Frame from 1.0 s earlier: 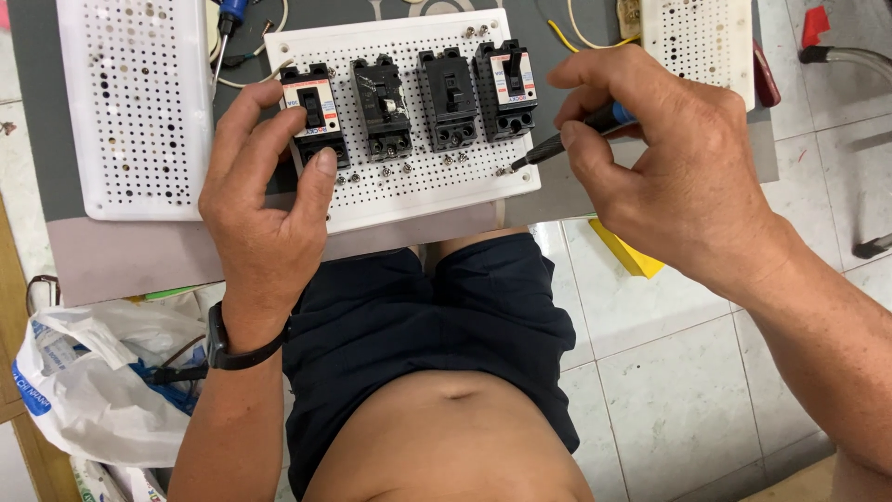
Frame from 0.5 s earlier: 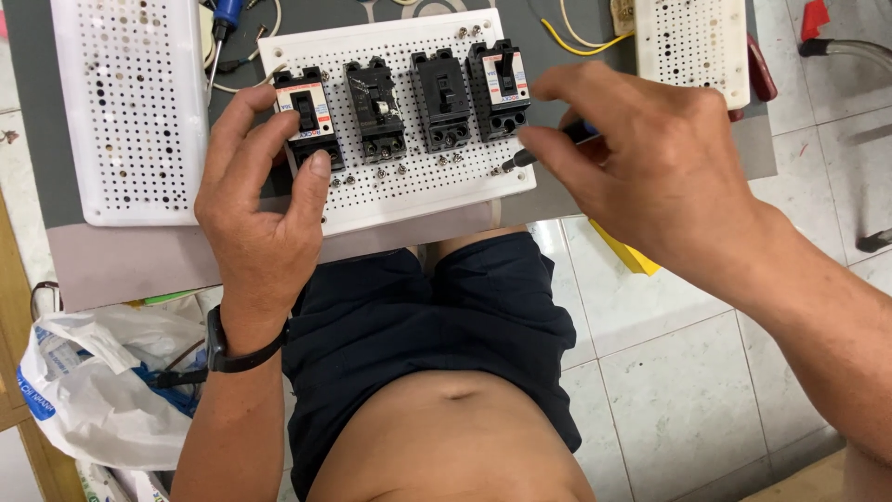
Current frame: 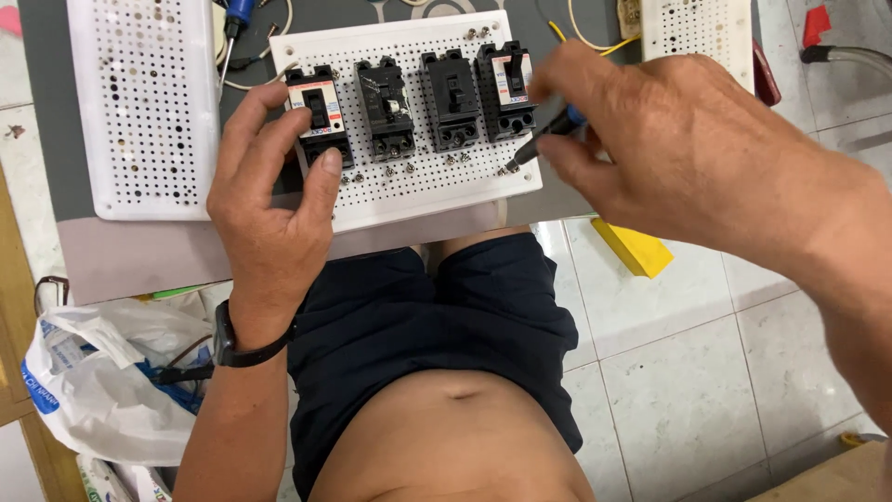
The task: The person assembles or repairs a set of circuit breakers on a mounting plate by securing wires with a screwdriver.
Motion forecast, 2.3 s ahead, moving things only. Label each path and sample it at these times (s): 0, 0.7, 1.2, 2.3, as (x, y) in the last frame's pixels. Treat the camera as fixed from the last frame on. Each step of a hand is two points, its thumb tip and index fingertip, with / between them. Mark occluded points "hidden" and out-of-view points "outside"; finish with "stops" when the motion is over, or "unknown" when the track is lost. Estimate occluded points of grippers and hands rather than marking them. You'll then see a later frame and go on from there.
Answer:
white perforated mounting plate with circuit breakers: (407, 123) (406, 128) (409, 121) outside
black and blue screwdriver: (557, 128) (549, 138) (556, 151) (592, 78)
left hand: (331, 148)/(308, 114) (428, 172)/(414, 29) (454, 178)/(466, 40) outside
right hand: (546, 137)/(557, 92) (544, 144)/(601, 113) (549, 157)/(587, 122) (601, 114)/(599, 90)

